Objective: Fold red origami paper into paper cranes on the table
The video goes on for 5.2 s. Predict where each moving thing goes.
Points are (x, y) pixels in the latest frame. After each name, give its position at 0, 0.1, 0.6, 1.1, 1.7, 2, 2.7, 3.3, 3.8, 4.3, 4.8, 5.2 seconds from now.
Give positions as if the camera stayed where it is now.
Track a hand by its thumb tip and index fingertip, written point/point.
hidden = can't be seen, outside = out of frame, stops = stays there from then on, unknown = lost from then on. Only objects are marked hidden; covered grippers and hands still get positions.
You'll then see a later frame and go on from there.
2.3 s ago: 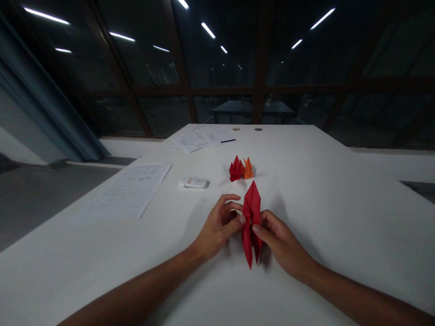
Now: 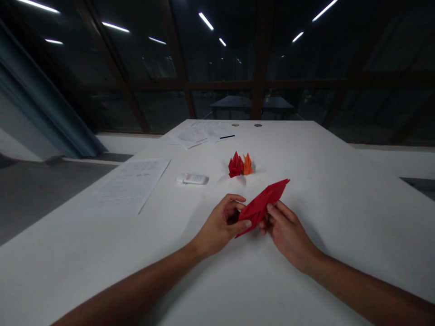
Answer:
red origami paper sheet: (262, 206) (262, 206) (267, 201) (261, 208) (250, 228) (248, 232) (248, 227) (247, 226) (247, 228) (249, 225) stops
left hand: (254, 223)/(246, 204) (252, 219)/(243, 209) (247, 213)/(244, 214) (248, 222)/(246, 215) (251, 230)/(246, 208) (247, 228)/(244, 199) (246, 216)/(241, 201) (245, 214)/(240, 202) (245, 216)/(244, 203) (243, 211)/(243, 192) (242, 209)/(243, 204) (242, 208)/(241, 212)
right hand: (266, 204)/(265, 211) (269, 203)/(267, 209) (273, 200)/(270, 203) (265, 207)/(262, 211) (253, 231)/(250, 229) (250, 229)/(247, 228) (254, 223)/(252, 215) (254, 222)/(253, 215) (254, 220)/(259, 222) (258, 212)/(256, 203) (255, 214)/(260, 216) (256, 214)/(261, 222)

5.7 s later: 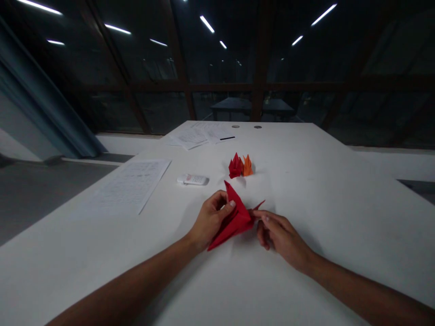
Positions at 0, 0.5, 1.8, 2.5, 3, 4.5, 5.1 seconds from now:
red origami paper sheet: (236, 220) (239, 215) (248, 200) (253, 202) (251, 208) (253, 210) (254, 216)
left hand: (238, 203)/(234, 205) (235, 197)/(234, 196) (230, 198)/(231, 186) (238, 204)/(233, 203) (244, 209)/(244, 209) (239, 204)/(237, 205) (243, 208)/(237, 197)
right hand: (260, 214)/(248, 216) (257, 220)/(257, 206) (264, 214)/(263, 217) (262, 214)/(262, 215) (261, 215)/(260, 218) (264, 214)/(262, 207) (265, 224)/(259, 221)

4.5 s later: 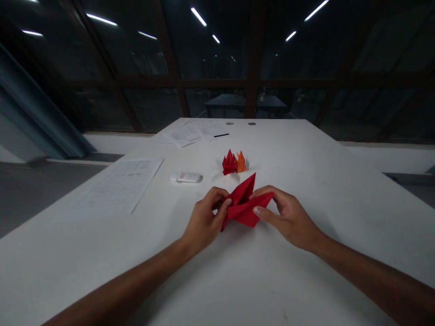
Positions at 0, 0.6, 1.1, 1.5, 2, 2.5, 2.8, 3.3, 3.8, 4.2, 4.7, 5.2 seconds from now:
red origami paper sheet: (245, 205) (245, 211) (241, 223) (240, 205) (243, 194) (244, 203) (239, 205) (243, 206) (244, 214) (247, 219) (241, 211) (230, 214)
left hand: (231, 200)/(229, 201) (234, 203)/(229, 193) (231, 211)/(229, 184) (224, 207)/(218, 177) (229, 194)/(219, 185) (231, 196)/(229, 201) (223, 190)/(223, 201) (227, 195)/(234, 189) (236, 211)/(230, 194) (229, 210)/(234, 204) (217, 204)/(221, 202) (210, 198)/(208, 202)
right hand: (255, 208)/(253, 201) (256, 218)/(250, 215) (252, 245)/(241, 249) (259, 227)/(247, 226) (264, 214)/(255, 213) (260, 214)/(253, 209) (260, 221)/(252, 219) (256, 210)/(252, 208) (253, 226)/(243, 227) (249, 237)/(237, 239) (256, 236)/(244, 236) (254, 255)/(245, 260)

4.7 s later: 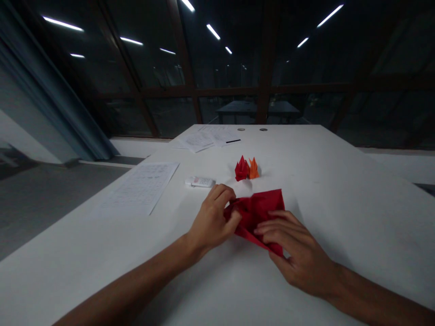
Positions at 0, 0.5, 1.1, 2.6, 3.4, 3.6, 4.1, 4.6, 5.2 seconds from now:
red origami paper sheet: (256, 218) (244, 220) (250, 236) (258, 223) (258, 199) (259, 200) (256, 211) (253, 216) (254, 214)
left hand: (232, 209)/(237, 208) (224, 203)/(222, 206) (249, 244)/(258, 213) (225, 218)/(241, 216) (226, 208)/(224, 213) (229, 208)/(229, 209) (243, 228)/(248, 215) (250, 235)/(252, 220) (249, 230)/(253, 229)
right hand: (272, 245)/(260, 245) (270, 265)/(260, 270) (262, 249)/(260, 246) (291, 229)/(276, 214) (287, 206)/(283, 196) (285, 207)/(281, 188) (274, 231)/(263, 213) (264, 254)/(252, 228) (275, 220)/(266, 218)

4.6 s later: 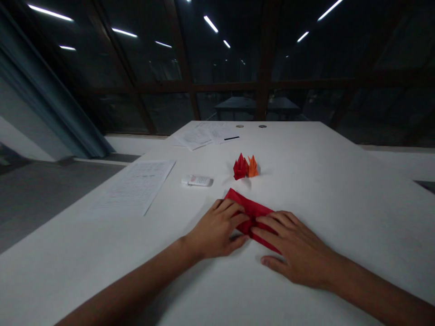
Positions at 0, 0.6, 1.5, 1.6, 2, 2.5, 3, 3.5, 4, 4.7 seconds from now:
red origami paper sheet: (252, 218) (253, 216) (248, 221) (248, 221) (253, 223) (256, 224) (257, 217) (259, 223) (269, 220) (248, 216)
left hand: (249, 238)/(251, 222) (248, 234)/(252, 232) (232, 204)/(228, 201) (232, 210)/(232, 200) (240, 226)/(248, 208) (236, 205)/(239, 195) (240, 215)/(242, 209) (250, 233)/(255, 226) (241, 238)/(260, 230) (249, 239)/(244, 236)
right hand: (264, 259)/(251, 231) (276, 223)/(266, 220) (265, 237)/(258, 228) (266, 237)/(259, 228) (270, 233)/(265, 226) (262, 245)/(260, 234) (273, 229)/(270, 233) (272, 219)/(277, 230) (287, 211)/(293, 198) (284, 219)/(269, 213)

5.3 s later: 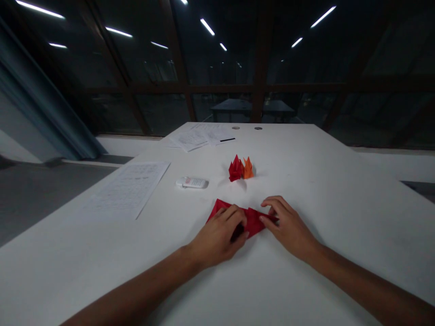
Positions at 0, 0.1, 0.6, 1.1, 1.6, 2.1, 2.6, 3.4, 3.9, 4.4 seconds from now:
red origami paper sheet: (244, 220) (245, 221) (239, 218) (255, 215) (251, 220) (252, 216) (251, 228) (249, 217) (247, 217) (251, 219)
left hand: (245, 235)/(246, 230) (245, 234)/(251, 232) (248, 239)/(249, 236) (238, 219)/(238, 220) (233, 205)/(231, 197) (229, 203)/(235, 202) (239, 222)/(240, 222) (243, 230)/(243, 232) (243, 230)/(250, 228) (246, 236)/(253, 224)
right hand: (264, 217)/(261, 210) (263, 218)/(260, 216) (262, 235)/(252, 226) (272, 211)/(273, 197) (267, 213)/(265, 193) (279, 218)/(263, 205) (272, 233)/(260, 229) (267, 220)/(262, 213) (268, 231)/(251, 230) (264, 222)/(261, 218)

